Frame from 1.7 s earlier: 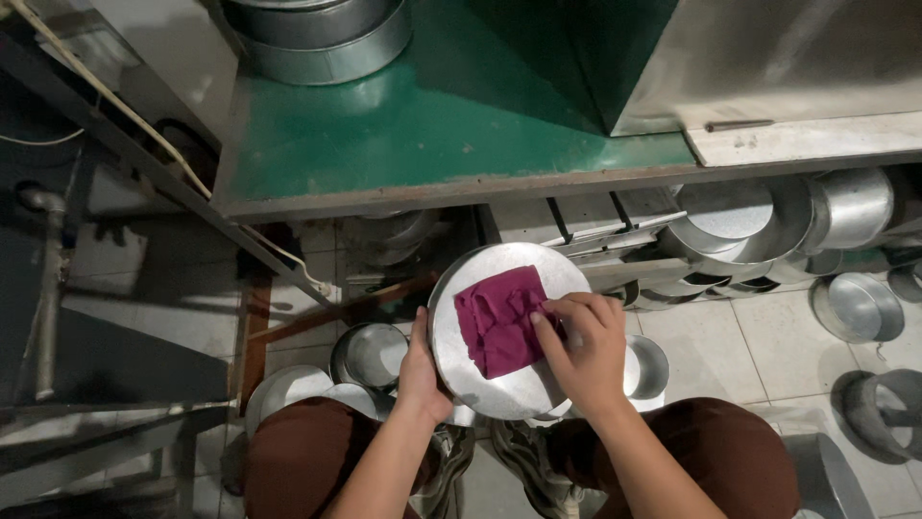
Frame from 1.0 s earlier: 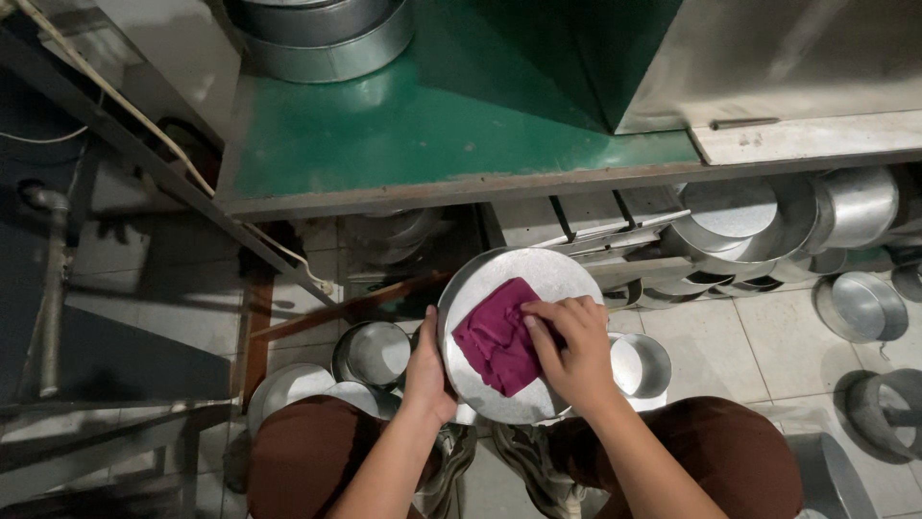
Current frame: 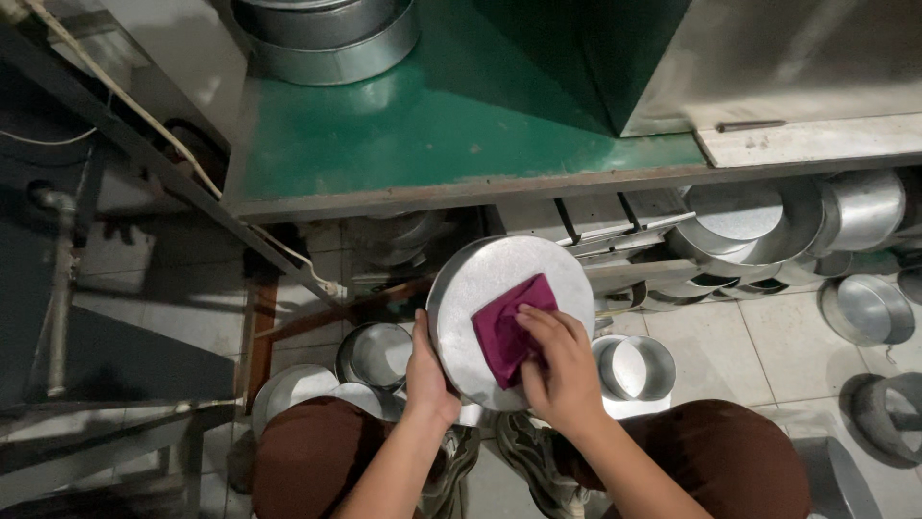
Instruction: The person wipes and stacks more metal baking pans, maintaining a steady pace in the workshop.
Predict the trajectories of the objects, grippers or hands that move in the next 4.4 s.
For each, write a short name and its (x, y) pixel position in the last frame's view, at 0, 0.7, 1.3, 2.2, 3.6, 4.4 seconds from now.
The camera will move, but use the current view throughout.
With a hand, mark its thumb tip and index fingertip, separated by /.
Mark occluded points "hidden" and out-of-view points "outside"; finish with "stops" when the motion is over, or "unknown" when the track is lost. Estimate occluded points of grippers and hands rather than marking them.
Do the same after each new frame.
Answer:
wide round aluminum baking pan: (510, 323) (509, 312) (535, 341) (516, 324) (481, 301) (509, 319)
magenta cloth: (511, 329) (515, 321) (526, 292) (490, 344) (539, 295) (542, 309)
left hand: (419, 310)/(448, 312) (415, 320)/(460, 307) (444, 321)/(475, 319) (427, 306)/(460, 316) (389, 312)/(428, 296) (420, 311)/(454, 311)
right hand: (532, 356)/(520, 319) (510, 351)/(521, 314) (515, 339)/(523, 294) (480, 385)/(468, 353) (532, 331)/(537, 287) (521, 345)/(544, 302)

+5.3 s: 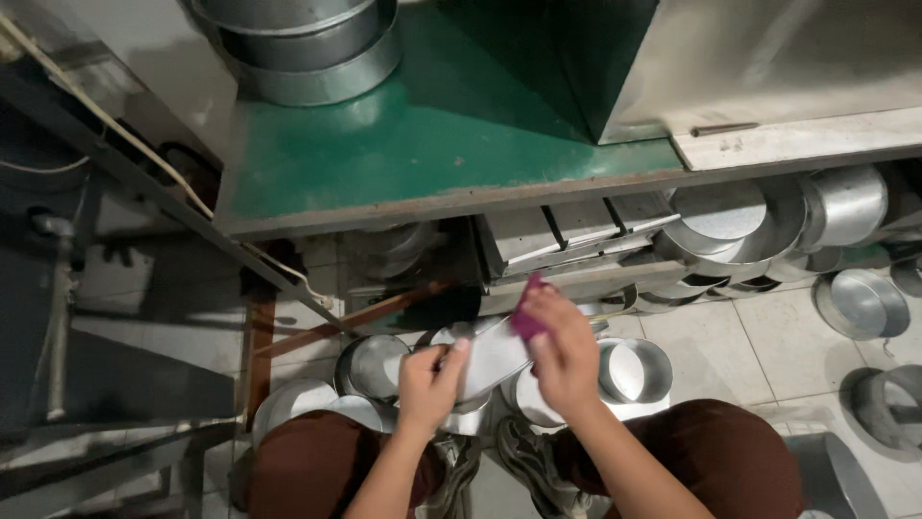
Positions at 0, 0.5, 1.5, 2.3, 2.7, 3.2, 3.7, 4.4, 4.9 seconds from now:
wide round aluminum baking pan: (490, 358) (489, 322) (467, 352) (504, 335) (491, 351) (498, 349) (505, 360) stops
magenta cloth: (529, 310) (549, 362) (492, 361) (546, 357) (570, 337) (543, 335) (514, 319) (476, 352) (484, 335)
left hand: (460, 343)/(444, 380) (385, 327)/(421, 314) (457, 329)/(436, 364) (460, 338)/(420, 315) (459, 367)/(432, 303) (455, 353)/(427, 300) (463, 362)/(437, 305) (459, 360)/(437, 308) (456, 354)/(436, 305)
right hand: (540, 333)/(526, 307) (553, 321)/(543, 314) (493, 369)/(491, 344) (554, 333)/(544, 348) (599, 301)/(562, 302) (575, 316)/(562, 315) (526, 369)/(505, 318) (490, 395)/(464, 356) (504, 378)/(480, 339)

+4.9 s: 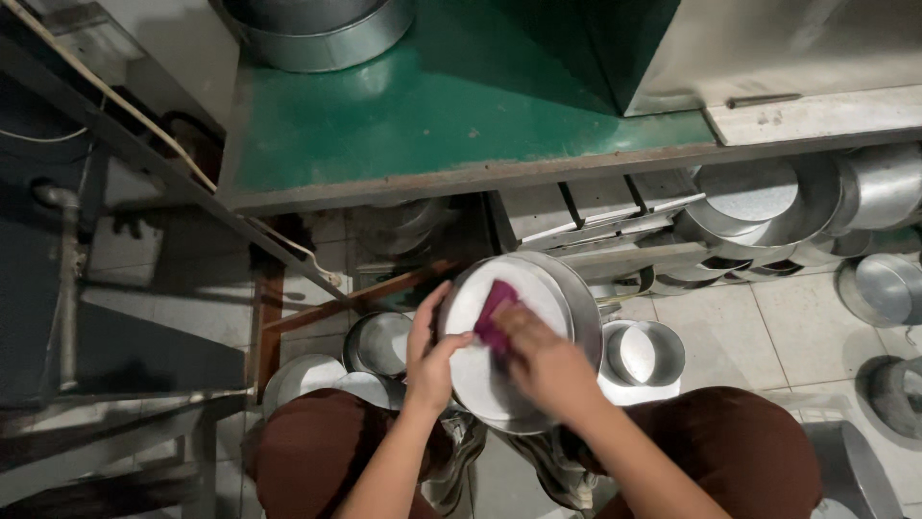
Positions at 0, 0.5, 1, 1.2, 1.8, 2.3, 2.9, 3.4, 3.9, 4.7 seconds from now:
wide round aluminum baking pan: (519, 340) (535, 354) (531, 349) (518, 335) (503, 324) (507, 325) (509, 323) (531, 340) (550, 340) (501, 366)
magenta cloth: (496, 316) (511, 311) (534, 293) (488, 351) (533, 303) (485, 385) (482, 385) (515, 336) (537, 315) (528, 306)
left hand: (467, 334)/(446, 284) (482, 332)/(467, 284) (477, 328)/(457, 281) (466, 324)/(447, 281) (456, 321)/(423, 276) (468, 325)/(438, 279) (460, 317)/(434, 276) (506, 337)/(475, 285) (517, 339)/(495, 291) (469, 312)/(461, 282)
right hand: (514, 360)/(491, 319) (511, 362)/(493, 333) (537, 337)/(510, 297) (506, 379)/(460, 355) (537, 343)/(532, 307) (487, 381)/(476, 386) (485, 384)/(473, 391) (511, 323)/(503, 319) (541, 309)/(536, 309) (524, 328)/(514, 318)

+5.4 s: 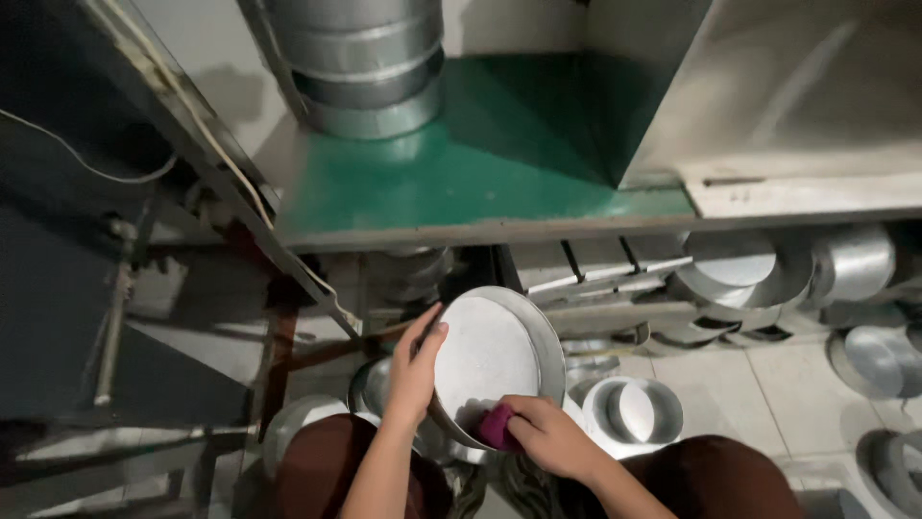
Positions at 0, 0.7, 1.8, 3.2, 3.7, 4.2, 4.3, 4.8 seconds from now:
wide round aluminum baking pan: (493, 368) (451, 342) outside outside outside hidden hidden hidden
magenta cloth: (498, 425) (570, 399) outside outside (558, 188) (600, 382) (592, 415) (589, 366)
left hand: (443, 323)/(441, 302) (321, 344)/(349, 320) outside outside unknown
right hand: (511, 419)/(510, 436) (578, 350)/(572, 308) outside outside unknown

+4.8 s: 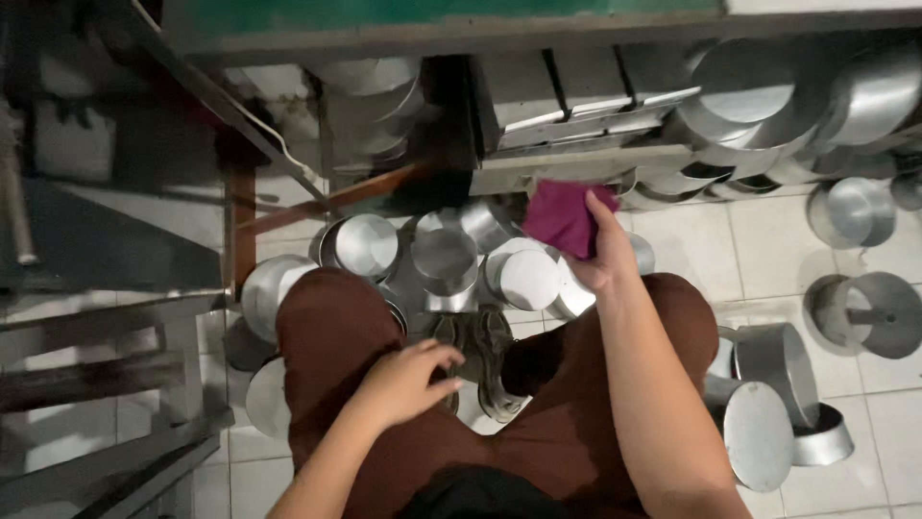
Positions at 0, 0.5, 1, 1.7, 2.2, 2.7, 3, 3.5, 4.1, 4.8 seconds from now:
magenta cloth: (566, 216) (574, 202) (562, 195) (564, 200) (559, 214) (547, 219) (538, 217) (581, 210) (617, 216) (582, 218)
deep round aluminum baking pan: (300, 281) (300, 281) (300, 281) (300, 281) (300, 281) (300, 281) (300, 281) (300, 281) (331, 314) (330, 314)
small round metal tin: (444, 257) (449, 248) (439, 258) (436, 283) hidden hidden hidden hidden (448, 277) (448, 277)
left hand: (459, 383)/(461, 363) (474, 276)/(449, 240) (465, 269)/(435, 248) (455, 295)/(433, 276) (461, 258)/(459, 262) (347, 360)/(344, 347) (391, 407)/(388, 396) (312, 418)/(311, 428) (336, 341)/(306, 321) (377, 319)/(324, 312)
right hand: (586, 193)/(578, 195) (576, 184)/(580, 180) (573, 191)/(576, 186) (571, 195)/(577, 185) (565, 209)/(561, 191) (551, 216)/(544, 196) (542, 214)/(533, 191) (583, 225)/(594, 206) (633, 200)/(627, 185) (593, 202)/(589, 197)

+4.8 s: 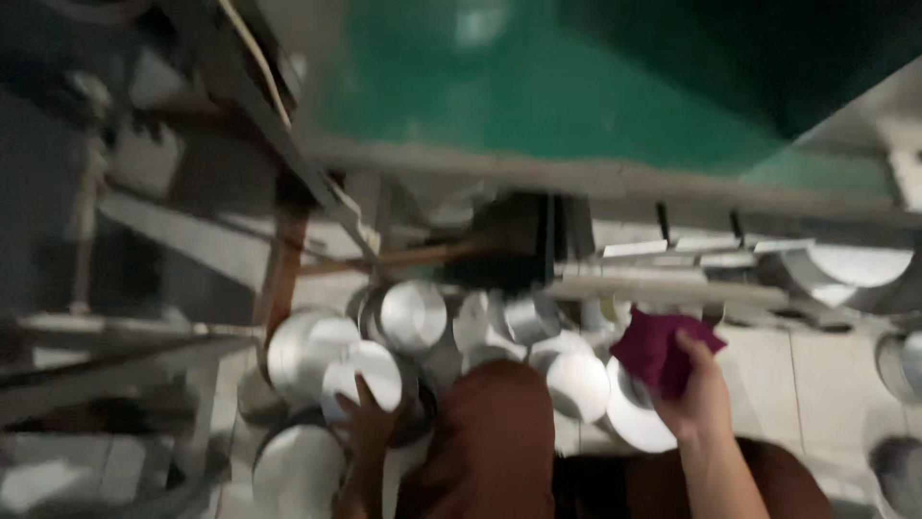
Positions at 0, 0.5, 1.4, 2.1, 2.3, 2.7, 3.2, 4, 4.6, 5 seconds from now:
magenta cloth: (664, 349) (657, 351) (629, 336) (735, 408) (694, 418) (564, 375) (559, 405) (567, 500) (608, 385) (568, 413)
deep round aluminum baking pan: (363, 383) (355, 363) (341, 355) (479, 384) (537, 425) (569, 463) (598, 465) (594, 455) (614, 467) (615, 474)
left hand: (409, 396)/(354, 376) (386, 378)/(353, 365) (350, 377)/(371, 351) (423, 446)/(364, 371) (480, 487)/(430, 394) (510, 496)/(458, 386) (549, 501)/(511, 377) (552, 493)/(520, 391) (567, 487)/(534, 384) (566, 493)/(532, 387)
right hand: (680, 336)/(673, 326) (669, 338)/(667, 336) (638, 323)/(634, 318) (749, 426)/(776, 401) (678, 453)/(692, 421) (580, 456)/(547, 390) (552, 442)/(529, 400) (578, 497)/(557, 459) (613, 461)/(580, 391) (589, 465)/(542, 416)

